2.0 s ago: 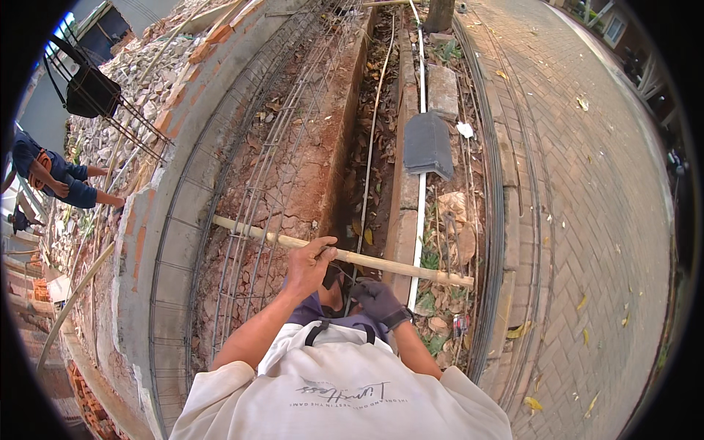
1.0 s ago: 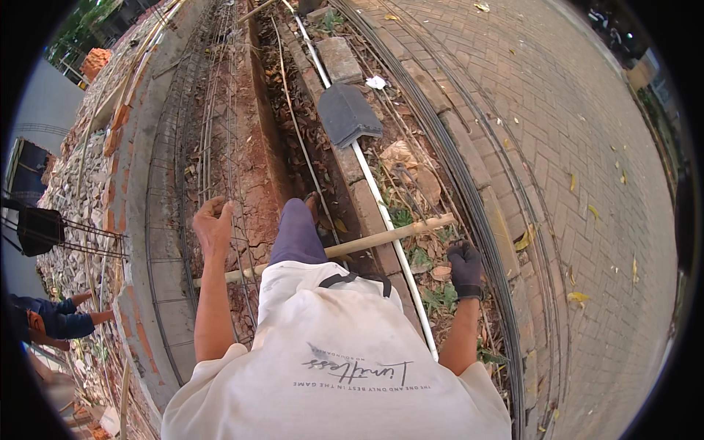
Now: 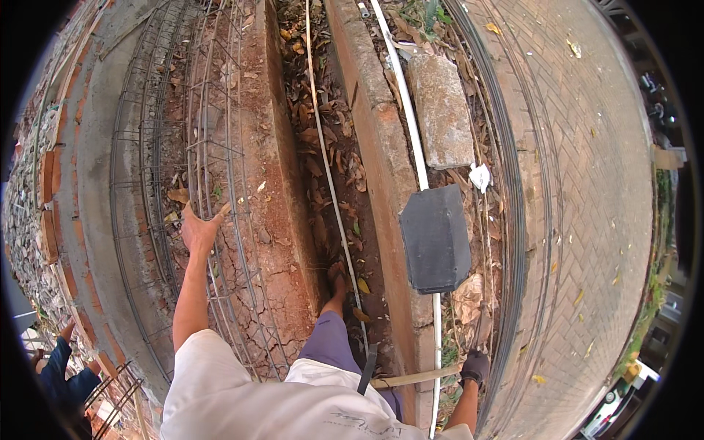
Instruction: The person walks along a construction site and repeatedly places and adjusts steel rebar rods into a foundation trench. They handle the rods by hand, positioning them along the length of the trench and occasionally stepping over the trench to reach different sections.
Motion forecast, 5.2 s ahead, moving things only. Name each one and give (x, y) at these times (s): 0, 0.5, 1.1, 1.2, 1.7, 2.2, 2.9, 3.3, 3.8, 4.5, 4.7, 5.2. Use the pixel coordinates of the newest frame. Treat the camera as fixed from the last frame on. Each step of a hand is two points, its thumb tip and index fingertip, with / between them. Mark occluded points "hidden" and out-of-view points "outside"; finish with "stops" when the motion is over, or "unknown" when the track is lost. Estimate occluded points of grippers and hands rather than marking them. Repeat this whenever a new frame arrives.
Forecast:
long steel rebar cage: (215, 99) (194, 66) (172, 94) (170, 92) (203, 42) (195, 59) (197, 12) (202, 10) (200, 16) (204, 23) (197, 17) (197, 10)
long-handled bolt cutter: (481, 332) (502, 353) (507, 306) (514, 281) hidden hidden hidden hidden hidden hidden hidden hidden
small metal tying pliers: hidden hidden hidden hidden hidden hidden hidden outside outside outside outside (231, 9)
left hand: (220, 216)/(189, 202) (224, 220)/(191, 210) (230, 214)/(198, 204) (230, 214)/(198, 203) (229, 228)/(196, 216) (237, 243)/(201, 227) (216, 52)/(215, 66) (228, 51)/(226, 58) (226, 47)/(223, 55) (225, 49)/(226, 56) (219, 42)/(211, 50) (224, 18)/(223, 21)
right hand: (473, 350)/(473, 353) (494, 373)/(489, 374) (507, 325)/(508, 330) (513, 292)/(513, 301) (483, 103)/(486, 111) (471, 84)/(471, 95) outside outside outside outside outside (235, 6)/(237, 6)

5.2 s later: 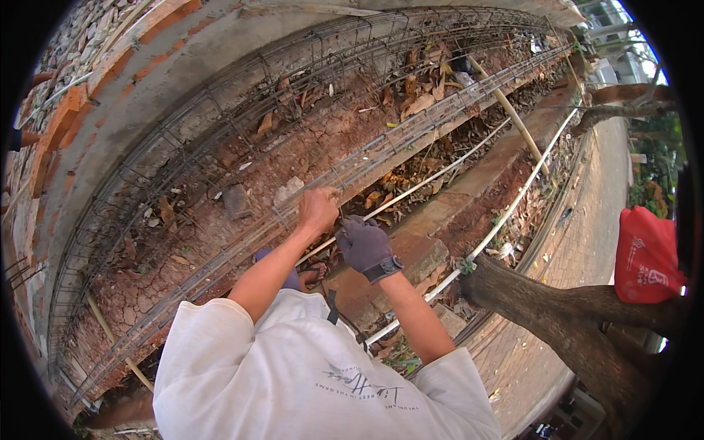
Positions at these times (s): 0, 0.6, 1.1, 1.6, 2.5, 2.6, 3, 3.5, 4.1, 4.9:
long steel rebar cage: (324, 187) (324, 184) (323, 185) (324, 184) (324, 187) (331, 180) (338, 175) (340, 174) (344, 170) (349, 170)
small metal tying pliers: (342, 221) (364, 177) hidden hidden hidden hidden (351, 189) (345, 186) stops
left hand: (335, 201)/(335, 196) (322, 195)/(314, 190) (320, 193)/(312, 197) (318, 191)/(314, 191) (312, 188)/(311, 176) (315, 183)/(320, 170) (328, 183)/(331, 178) (326, 190)/(330, 182) (329, 181)/(331, 178) (330, 183)/(329, 181)
right hand: (343, 232)/(349, 224) (363, 187)/(364, 179) (351, 188)/(357, 190) (344, 184)/(349, 190) (354, 183)/(355, 189) (352, 183)/(355, 190) (350, 183)/(352, 190) (350, 183)/(355, 187) (352, 185)/(356, 187) (347, 183)/(347, 184)

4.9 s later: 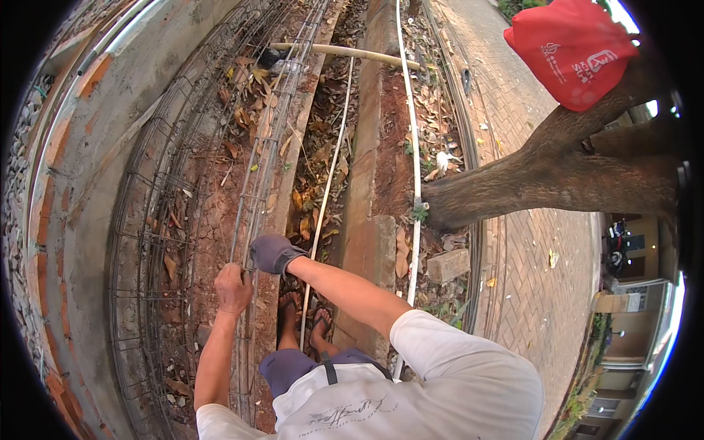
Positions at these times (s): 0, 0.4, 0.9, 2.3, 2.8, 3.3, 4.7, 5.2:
long steel rebar cage: (244, 247) (241, 251) (242, 245) (246, 247) (215, 262) (205, 261) (247, 263) (247, 260)
small metal tying pliers: (254, 256) (250, 256) (246, 271) (263, 273) hidden hidden hidden hidden
left hand: (242, 272)/(239, 273) (235, 262)/(234, 259) (241, 258)/(238, 255) (243, 270)/(246, 257) (218, 270)/(208, 259) (208, 260)/(194, 255) (247, 251)/(247, 260) (243, 247)/(247, 254)
right hand: (253, 258)/(256, 257) (249, 252)/(258, 255) (244, 275)/(256, 278) (262, 282)/(269, 278) (434, 374)/(435, 377) (419, 374)/(441, 371) (295, 220)/(268, 205) (272, 219)/(255, 204)

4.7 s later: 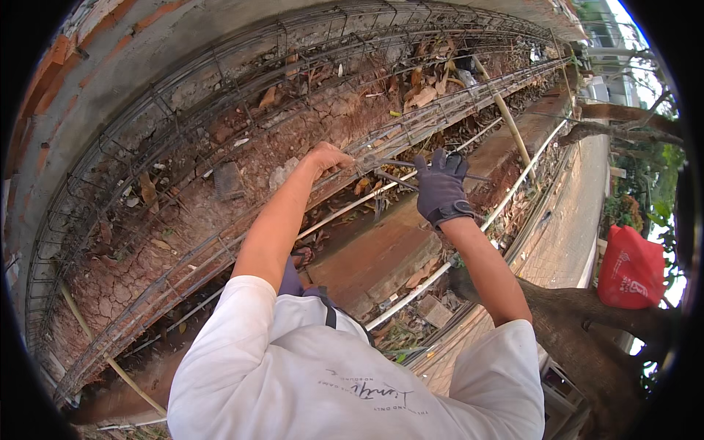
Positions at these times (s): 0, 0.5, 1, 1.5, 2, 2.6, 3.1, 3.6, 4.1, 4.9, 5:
long steel rebar cage: (341, 167) (346, 166) (347, 170) (351, 169) (350, 169) (354, 168) (359, 165) (345, 171) (328, 176) (333, 174) (334, 174)
long-handled bolt cutter: (412, 176) (404, 170) (399, 169) (402, 171) (399, 169) (396, 173) (417, 160) (419, 149) (416, 154) stops
left hand: (353, 160)/(343, 165) (355, 155)/(347, 161) (350, 165)/(346, 162) (353, 163)/(345, 165) (353, 158)/(340, 165) (357, 155)/(344, 160) (359, 156)/(352, 156) (341, 191)/(335, 158) (222, 265)/(207, 238) (213, 264)/(204, 247) (231, 274)/(220, 260)
right hand: (432, 184)/(423, 156) (421, 167)/(415, 144) (415, 161)/(419, 147) (415, 169)/(425, 154) (407, 172)/(414, 170) (411, 194)/(418, 178) (438, 171)/(450, 153) (453, 178)/(454, 153) (447, 141)/(454, 130) (454, 186)/(453, 161) (452, 165)/(447, 139)

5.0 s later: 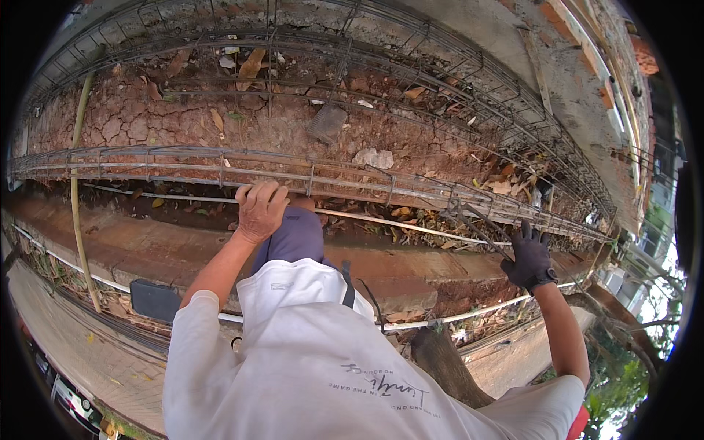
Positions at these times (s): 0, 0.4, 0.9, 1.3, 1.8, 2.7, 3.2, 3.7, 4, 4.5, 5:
long steel rebar cage: (412, 191) (414, 194) (406, 193) (404, 187) (413, 192) (434, 199) (432, 193) stops
long-handled bolt cutter: (489, 231) (490, 234) (482, 235) (482, 234) (486, 233) (465, 284) (390, 345) hidden hidden hidden hidden
small metal tying pliers: hidden hidden hidden hidden hidden hidden hidden hidden (411, 322) (411, 288) (446, 231)
left hand: (277, 201)/(285, 183) (284, 176)/(288, 162) (284, 172)/(289, 160) (281, 163)/(284, 148) (289, 176)/(287, 167) (471, 226)/(475, 216) (393, 297)/(396, 294) (409, 325)/(416, 329) (427, 317)/(433, 311) (427, 264)/(434, 262) (395, 216)/(392, 205)
right hand: (511, 257)/(521, 238) (510, 260)/(516, 257) (494, 278)/(506, 259) (511, 261)/(516, 247) (504, 258)/(507, 272) (470, 333)/(448, 333) (362, 368)/(368, 352) (354, 351)/(351, 345) (417, 327)/(414, 321) (408, 289)/(402, 284) (437, 228)/(436, 232)

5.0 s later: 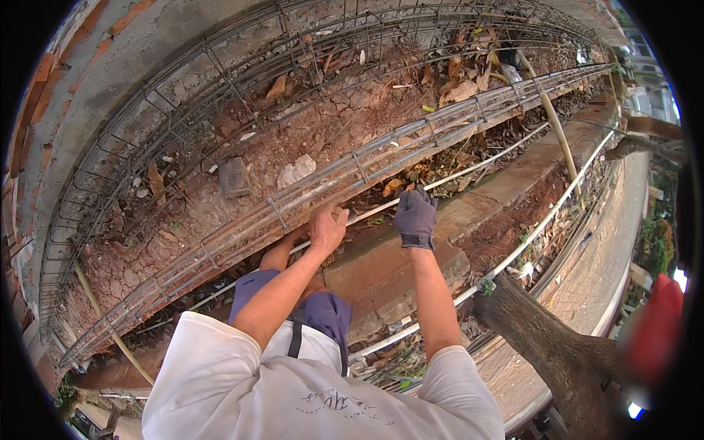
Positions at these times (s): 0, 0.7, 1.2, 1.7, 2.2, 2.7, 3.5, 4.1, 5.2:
long steel rebar cage: (352, 170) (353, 175) (356, 170) (362, 169) (366, 166) (363, 161) (367, 167) (367, 167) (333, 182)
small metal tying pliers: (416, 189) hidden hidden hidden hidden hidden hidden (435, 362) hidden
left hand: (346, 214)/(339, 204) (325, 182)/(320, 174) (335, 173)/(335, 162) (343, 178)/(344, 168) (341, 171)/(342, 163) (333, 170)/(333, 158) (355, 274)/(360, 269) (317, 243)/(314, 215) (273, 229)/(269, 190)
right hand: (402, 194)/(406, 198) (366, 179)/(366, 178) (364, 174)/(362, 172) (351, 182)/(350, 180) (351, 167)/(354, 163) (362, 178)/(372, 174) (385, 346)/(405, 353) (442, 364)/(435, 357) (394, 178)/(389, 151)

